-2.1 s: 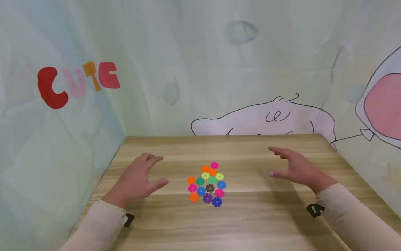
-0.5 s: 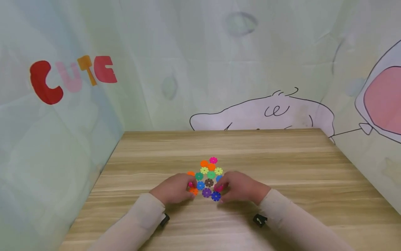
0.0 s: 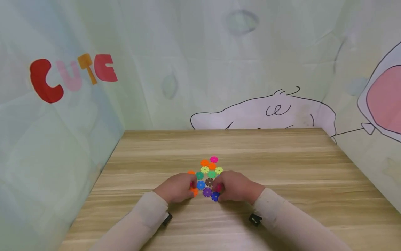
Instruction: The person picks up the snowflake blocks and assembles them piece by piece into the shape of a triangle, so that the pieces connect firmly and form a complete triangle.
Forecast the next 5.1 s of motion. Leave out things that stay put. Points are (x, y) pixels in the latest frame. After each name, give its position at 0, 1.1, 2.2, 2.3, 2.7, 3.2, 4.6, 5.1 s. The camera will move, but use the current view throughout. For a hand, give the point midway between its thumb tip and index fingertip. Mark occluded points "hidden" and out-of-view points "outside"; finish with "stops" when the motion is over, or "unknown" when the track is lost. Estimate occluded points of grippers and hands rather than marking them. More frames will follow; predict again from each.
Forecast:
orange snowflake block: (195, 192) (199, 179) (201, 166) (201, 166) (201, 168) (203, 170) (199, 168) (200, 168)
dark blue snowflake block: (216, 197) (216, 188) (213, 167) (213, 167) (213, 168) (212, 170) (209, 167) (209, 168)
left hand: (187, 191) (193, 178) (195, 166) (195, 167) (196, 168) (198, 171) (195, 168) (196, 168)
right hand: (208, 196) (208, 188) (205, 166) (205, 167) (204, 169) (204, 171) (210, 185) (213, 189)

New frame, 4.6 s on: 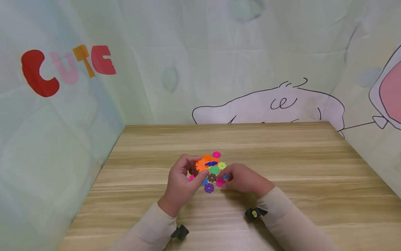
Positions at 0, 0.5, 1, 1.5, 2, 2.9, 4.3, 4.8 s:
orange snowflake block: (202, 165) (202, 165) (200, 164) (199, 163) (200, 163) (202, 167) (194, 172) (194, 172)
dark blue snowflake block: (212, 164) (212, 164) (210, 162) (208, 161) (210, 162) (212, 165) (202, 170) (203, 170)
pink snowflake block: (221, 182) (223, 185) (225, 185) (223, 161) (221, 161) (220, 165) (211, 168) (211, 168)
right hand: (212, 182) (216, 186) (217, 187) (214, 160) (212, 159) (211, 162) (202, 188) (207, 191)

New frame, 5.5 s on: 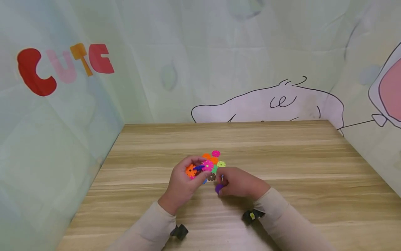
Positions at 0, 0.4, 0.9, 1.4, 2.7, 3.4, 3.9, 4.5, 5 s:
purple snowflake block: (219, 188) (219, 161) (219, 163) (218, 166) (217, 166) stops
light blue snowflake block: (223, 174) (223, 174) (223, 174) (223, 174) (224, 175) (227, 179) (228, 180) (226, 160) (224, 162)
right hand: (211, 187) (212, 160) (211, 162) (211, 166) (216, 176) (219, 179) (221, 180) (218, 160) (216, 161)

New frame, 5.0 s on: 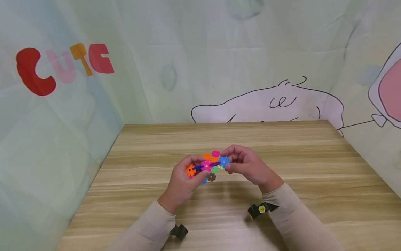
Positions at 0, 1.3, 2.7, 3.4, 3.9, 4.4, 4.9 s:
orange snowflake block: (190, 170) (185, 153) (196, 154) (199, 156) (204, 160) stops
dark blue snowflake block: (198, 168) (190, 158) (198, 161) (201, 163) (204, 167) stops
pink snowflake block: (206, 166) (198, 164) (203, 171) (204, 173) stops
purple snowflake block: (215, 164) (203, 170) (201, 180) stops
light blue snowflake block: (224, 162) (209, 176) (202, 187) (202, 188) (203, 190) (203, 188) (203, 187)
brown snowflake block: (211, 177) hidden (218, 187) (217, 160) (216, 158) (213, 157) (211, 157)
left hand: (200, 166) (182, 152) (193, 154) (196, 156) (201, 161) stops
right hand: (216, 161) (207, 173) (212, 187) (208, 160) (208, 158) (206, 157) (204, 157)

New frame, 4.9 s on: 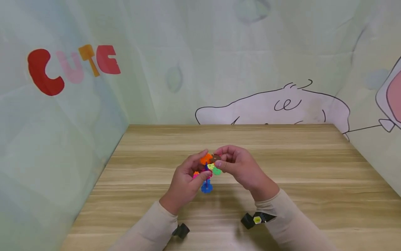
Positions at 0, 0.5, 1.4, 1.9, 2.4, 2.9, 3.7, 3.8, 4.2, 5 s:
orange snowflake block: (206, 160) (201, 156) (199, 155) (200, 155) (199, 155) (199, 156) (202, 159) (202, 158) (204, 160) (192, 167)
pink snowflake block: (209, 175) (206, 173) (206, 173) (206, 173) (205, 174) (205, 174) (208, 176) (208, 177) (209, 178) (200, 185)
purple snowflake block: (206, 183) (204, 181) (204, 181) (204, 181) (203, 181) (205, 182) (207, 184) (207, 184) (208, 185) (200, 193)
light blue snowflake block: (207, 188) (204, 188) (204, 188) (205, 188) (205, 188) (206, 190) (208, 191) (208, 191) (209, 192) (202, 200)
brown snowflake block: (215, 158) (211, 154) (210, 154) (210, 154) (209, 154) (210, 155) (212, 156) (212, 157) (213, 158) (200, 164)
pale yellow snowflake block: (224, 167) (224, 167) (225, 173) (226, 176) (220, 152) (220, 153) (220, 154) (220, 155) (221, 156) (209, 163)
left hand: (202, 161) (198, 157) (196, 156) (196, 156) (195, 156) (195, 156) (200, 159) (200, 159) (201, 161) (195, 161)
right hand: (208, 159) (209, 153) (219, 174) (220, 176) (213, 152) (213, 151) (212, 153) (212, 153) (212, 155) (203, 161)

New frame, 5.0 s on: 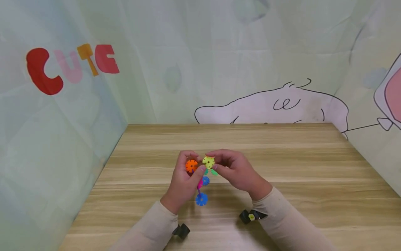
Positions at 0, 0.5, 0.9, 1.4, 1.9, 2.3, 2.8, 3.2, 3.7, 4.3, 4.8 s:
light green snowflake block: (214, 172) (214, 172) (216, 172) (220, 180) (217, 167) (218, 160) stops
left hand: (195, 160) (196, 159) (198, 162) (198, 162) (197, 163) (197, 162) (200, 165) stops
right hand: (203, 160) (208, 167) (208, 173) (213, 179) (207, 167) (209, 160) (209, 163) (210, 165) (208, 164) stops

